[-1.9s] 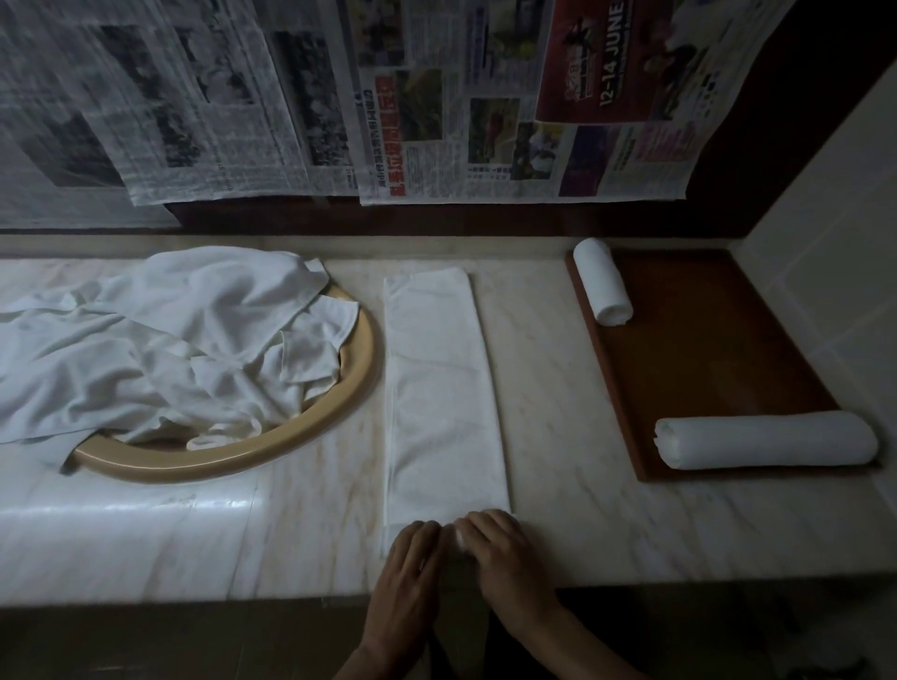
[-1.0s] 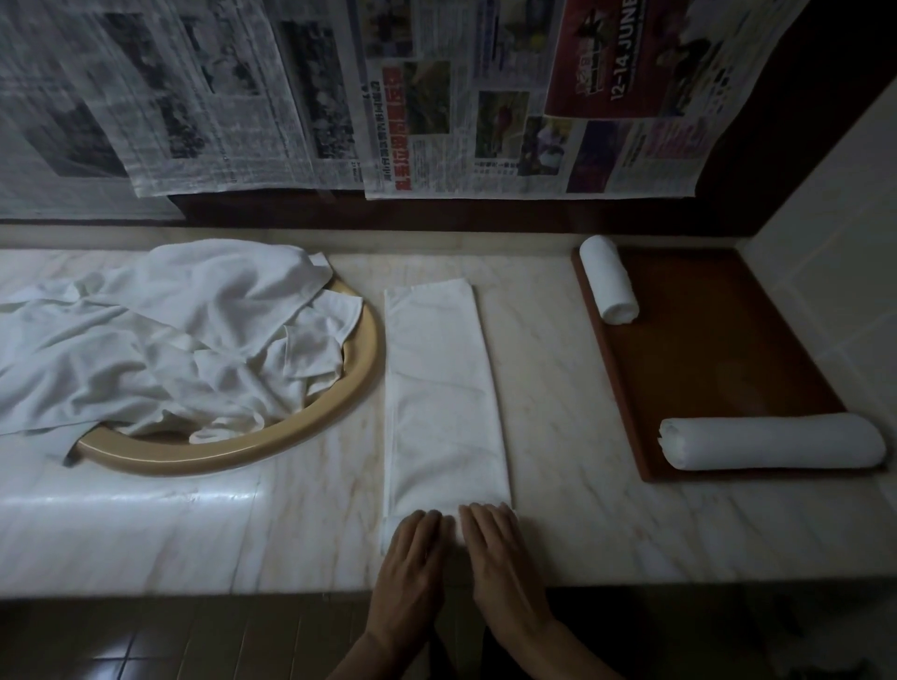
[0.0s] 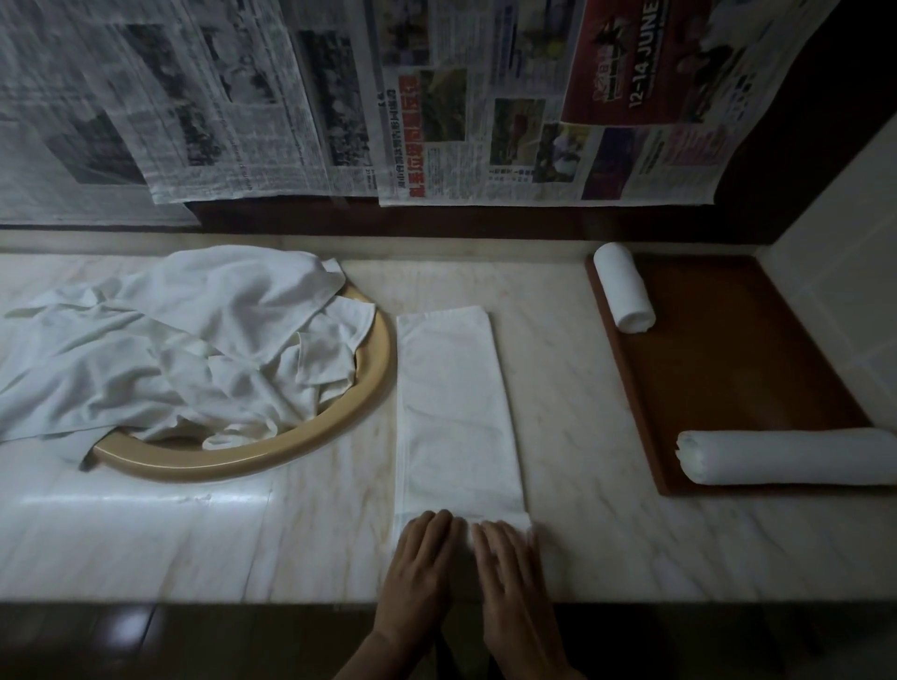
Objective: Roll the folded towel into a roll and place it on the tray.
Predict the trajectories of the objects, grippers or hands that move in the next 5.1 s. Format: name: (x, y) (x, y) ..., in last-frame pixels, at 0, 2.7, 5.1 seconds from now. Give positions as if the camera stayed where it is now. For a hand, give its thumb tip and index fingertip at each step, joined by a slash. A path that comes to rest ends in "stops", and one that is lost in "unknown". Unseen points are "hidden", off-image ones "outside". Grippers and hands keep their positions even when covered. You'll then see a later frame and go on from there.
white hand towel: (458, 428) (456, 457) (456, 435)
left hand: (450, 558)/(452, 520) (457, 535)/(447, 515) (455, 463)/(447, 399)

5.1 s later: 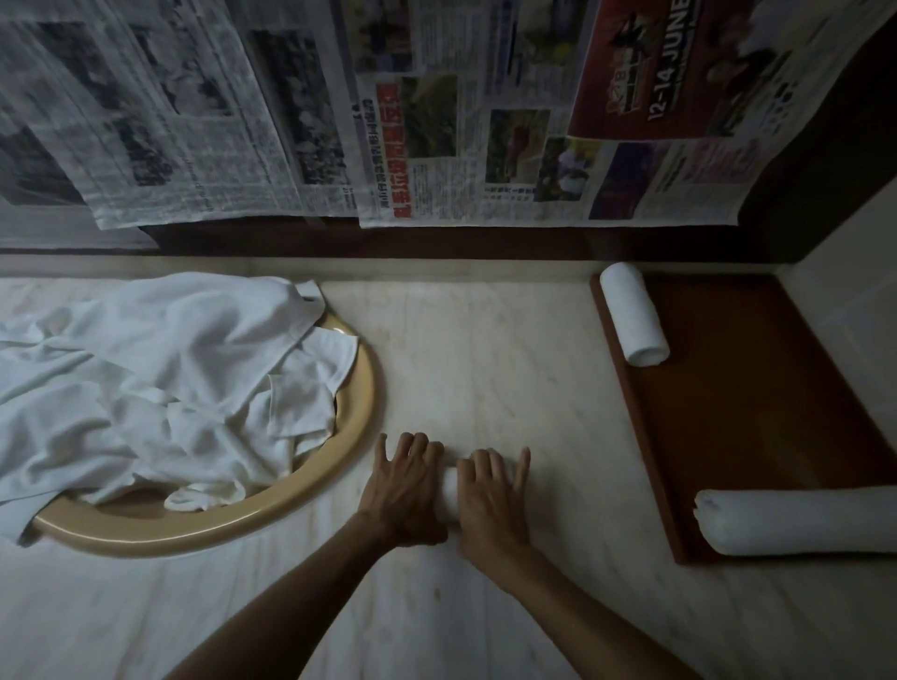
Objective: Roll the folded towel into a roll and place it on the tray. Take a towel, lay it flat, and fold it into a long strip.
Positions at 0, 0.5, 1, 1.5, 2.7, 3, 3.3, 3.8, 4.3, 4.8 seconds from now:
white hand towel: (448, 492) (449, 479) (456, 501) (620, 389) (661, 319) (661, 320) (671, 310) stops
white towel with small label: (196, 341) (196, 341) (196, 341) (196, 341) (196, 341) (196, 341) (196, 341) (196, 341) (223, 373) (307, 414)
left hand: (447, 529)/(439, 451) (454, 511)/(451, 443) (459, 535)/(452, 469) (601, 387)/(628, 347) (658, 296)/(620, 270) (655, 295)/(615, 273) (601, 290)/(585, 290) (312, 353)/(319, 350) (227, 417)/(230, 417) (446, 479)/(448, 476)

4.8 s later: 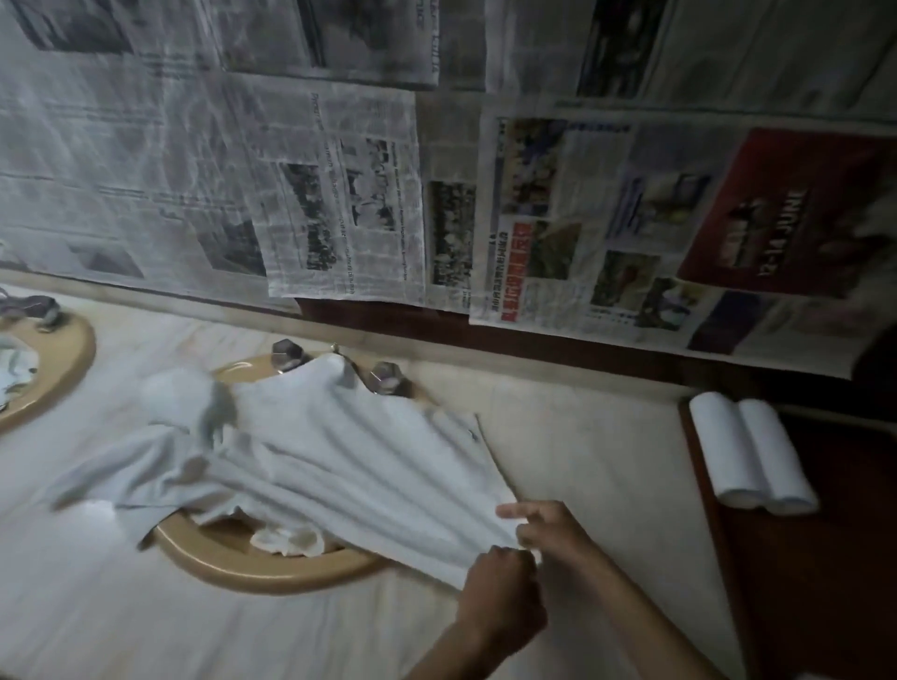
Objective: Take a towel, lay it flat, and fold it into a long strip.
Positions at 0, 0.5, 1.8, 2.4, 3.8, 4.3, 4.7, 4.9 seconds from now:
white towel with small label: (371, 477) (495, 568) (548, 582) (571, 610) (585, 627) (587, 623) (579, 624) (581, 631)
left hand: (520, 583)/(520, 581) (514, 610)/(513, 564) (549, 572)/(510, 527) (541, 572)/(512, 519) (537, 661)/(512, 592) outside/(567, 650) outside/(559, 622) (574, 676)/(560, 609)
right hand: (528, 542)/(499, 517) (604, 636)/(621, 609) (624, 629)/(634, 643) (654, 672)/(650, 651) outside/(644, 658) outside/(641, 674) outside outside

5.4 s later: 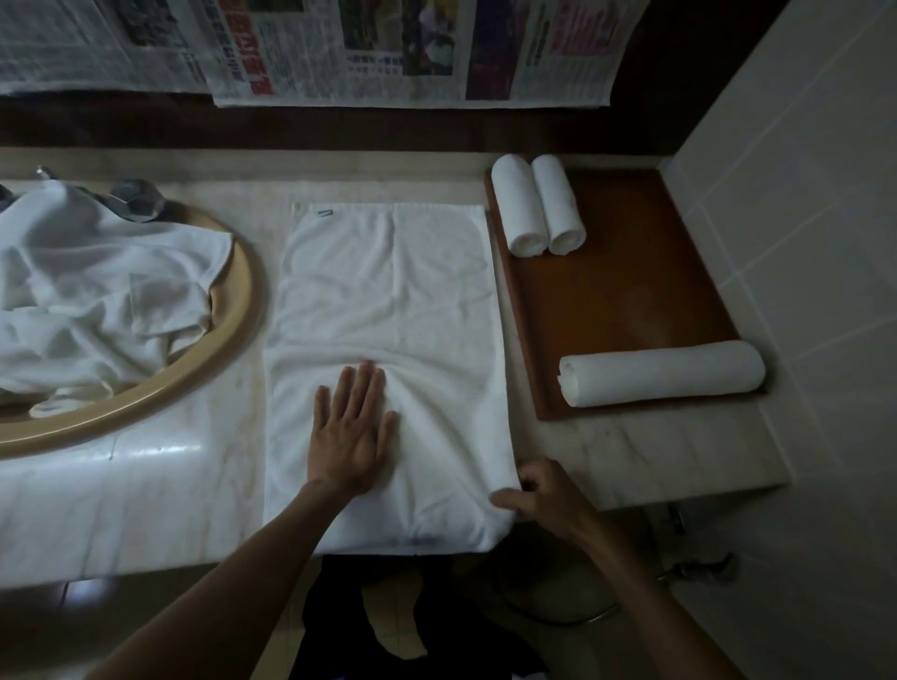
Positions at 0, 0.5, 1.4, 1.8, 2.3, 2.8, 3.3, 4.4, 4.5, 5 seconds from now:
white towel with small label: (388, 381) (397, 388) (392, 340) (390, 319) (398, 311) (371, 299) (369, 336) (344, 313) (344, 313) (337, 305)
left hand: (389, 413)/(374, 372) (390, 413)/(375, 372) (374, 337)/(370, 322) (380, 277)/(374, 259) (329, 240)/(309, 211) (329, 239)/(309, 211) (370, 286)/(351, 295) (283, 240)/(286, 254) (282, 234)/(285, 246) (277, 238)/(280, 244)
right hand: (484, 492)/(498, 500) (521, 459)/(541, 479) (402, 344)/(409, 322) (396, 269)/(401, 255) (460, 210)/(460, 182) (368, 164)/(377, 165) (343, 194)/(340, 197) (354, 191)/(349, 185) (354, 191)/(351, 191) (345, 199)/(345, 184)

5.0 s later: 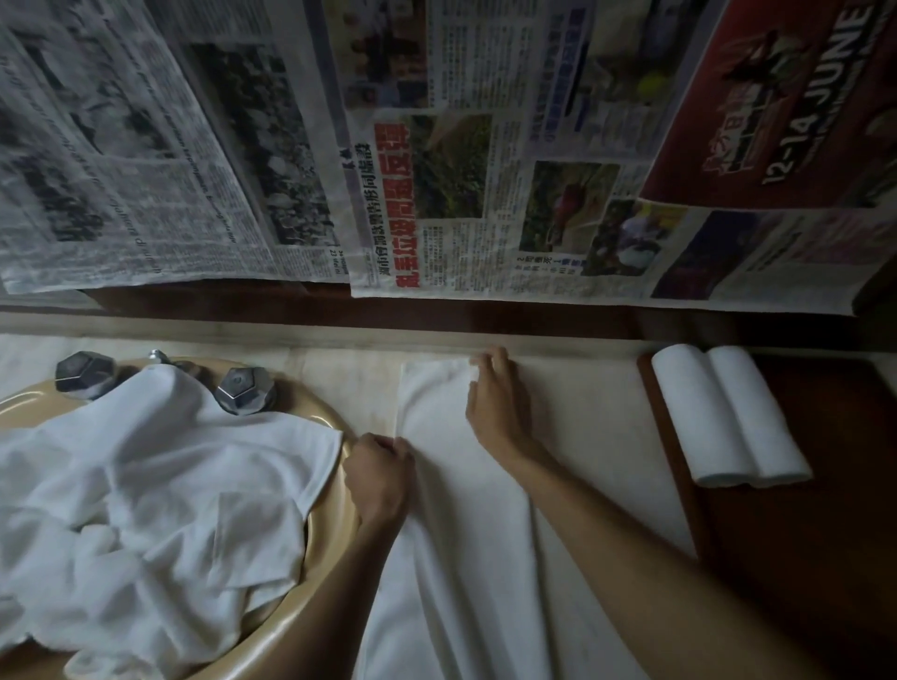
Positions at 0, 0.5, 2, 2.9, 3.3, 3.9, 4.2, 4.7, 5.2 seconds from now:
white towel with small label: (460, 540) (457, 609) outside outside outside (459, 627) (457, 617) (451, 588) (466, 644)
left hand: (394, 440)/(399, 454) (400, 435)/(391, 446) outside/(418, 653) outside outside (484, 566)/(475, 516) (500, 522)/(480, 467) (452, 417)/(449, 379) (434, 588)/(417, 538)
right hand: (474, 386)/(475, 365) (489, 567)/(513, 518) outside outside/(431, 661) (490, 643)/(498, 584) (515, 598)/(519, 541) (519, 596)/(519, 538) (522, 590)/(521, 535) (520, 591)/(528, 535)

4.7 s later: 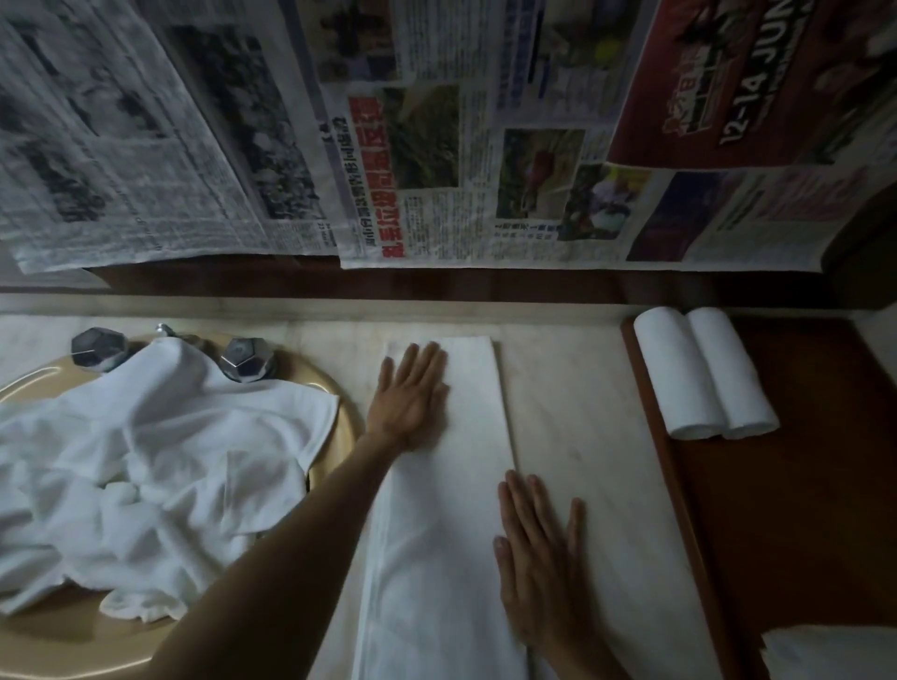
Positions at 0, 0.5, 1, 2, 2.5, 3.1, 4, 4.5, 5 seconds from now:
white towel with small label: (442, 533) (455, 579) (458, 611) (476, 584) (475, 600) (468, 614) (468, 613) (469, 604) (479, 590)
left hand: (442, 381)/(439, 346) (423, 530)/(409, 490) (403, 586)/(378, 530) (450, 536)/(447, 483) outside/(371, 630) outside (549, 609)/(534, 533) (512, 603)/(499, 531) (427, 675)/(386, 607)
right hand: (504, 532)/(506, 486) (504, 534)/(513, 486) (520, 531)/(532, 490) (499, 526)/(512, 479) (571, 672)/(598, 613) outside/(532, 668) outside/(548, 647) outside/(546, 646) (546, 674)/(550, 601)

